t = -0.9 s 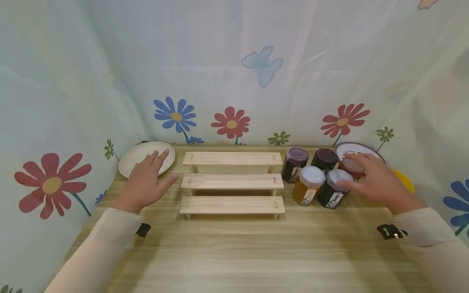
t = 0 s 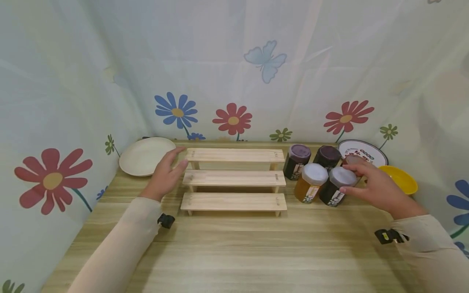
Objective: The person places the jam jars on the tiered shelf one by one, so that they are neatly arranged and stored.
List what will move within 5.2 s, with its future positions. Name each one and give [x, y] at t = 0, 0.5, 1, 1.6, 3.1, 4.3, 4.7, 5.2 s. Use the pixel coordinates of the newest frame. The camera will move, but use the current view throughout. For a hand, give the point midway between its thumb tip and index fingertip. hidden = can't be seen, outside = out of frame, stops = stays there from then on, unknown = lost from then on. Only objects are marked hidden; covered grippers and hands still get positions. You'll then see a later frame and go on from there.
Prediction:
dark jam jar with white lid: [337, 186] [337, 186] [337, 186] [338, 187] [345, 184] [315, 169] [300, 159] [288, 150]
right hand: [333, 178] [333, 179] [333, 178] [332, 178] [339, 171] [311, 157] [296, 147] [284, 138]

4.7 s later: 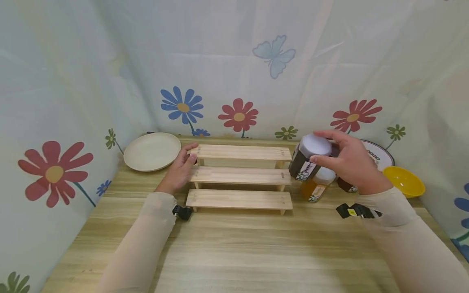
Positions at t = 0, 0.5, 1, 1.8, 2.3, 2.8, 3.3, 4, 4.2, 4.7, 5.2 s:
dark jam jar with white lid: [309, 158] [297, 149] [292, 146] [291, 144] [287, 142] [281, 139] [273, 136] [265, 135] [263, 135] [258, 134] [252, 134]
right hand: [305, 146] [293, 136] [289, 132] [287, 128] [282, 126] [276, 124] [267, 121] [260, 120] [258, 120] [252, 119] [245, 119]

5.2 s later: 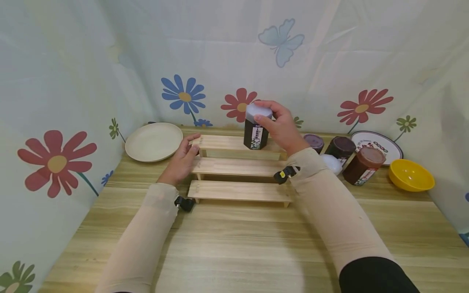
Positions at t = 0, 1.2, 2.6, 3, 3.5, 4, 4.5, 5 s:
dark jam jar with white lid: [256, 127] [240, 126] [219, 126] [215, 125] stops
right hand: [250, 111] [232, 111] [209, 110] [206, 110] [205, 110] [219, 110] [262, 131] [306, 144]

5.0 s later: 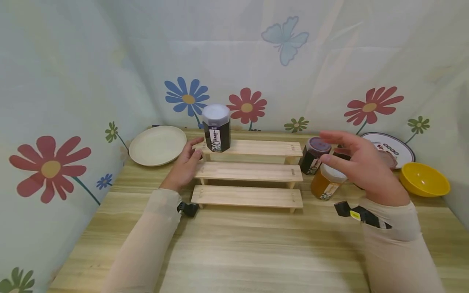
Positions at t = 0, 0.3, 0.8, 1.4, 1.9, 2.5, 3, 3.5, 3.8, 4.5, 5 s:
orange jam jar with white lid: [328, 181] [328, 181] [328, 181] [328, 181] [335, 171] [336, 170] [340, 153] [337, 140] [329, 131] [318, 128] [314, 129]
right hand: [313, 145] [321, 154] [324, 165] [324, 168] [322, 168] [322, 167] [325, 157] [324, 143] [316, 139] [310, 136] [306, 130]

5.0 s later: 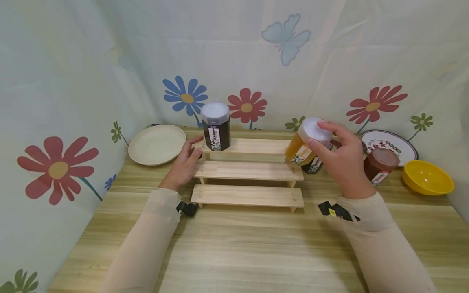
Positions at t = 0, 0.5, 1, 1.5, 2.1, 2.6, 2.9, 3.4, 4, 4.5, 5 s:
orange jam jar with white lid: [307, 142] [304, 138] [303, 137] [303, 136] [300, 134] [297, 133] [294, 132] [293, 131] [289, 130] [287, 130] [285, 129]
right hand: [306, 131] [301, 123] [301, 122] [301, 128] [299, 125] [296, 125] [294, 125] [293, 125] [292, 124] stops

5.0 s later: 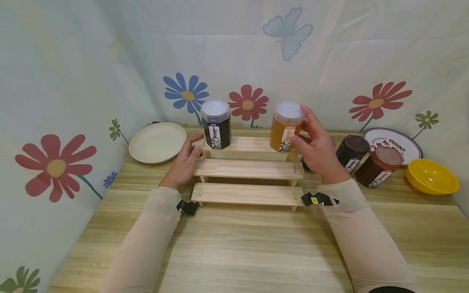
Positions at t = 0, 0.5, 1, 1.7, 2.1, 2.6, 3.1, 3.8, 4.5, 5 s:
right hand: [289, 121] [288, 121] [289, 120] [310, 126] [308, 135] [308, 139] stops

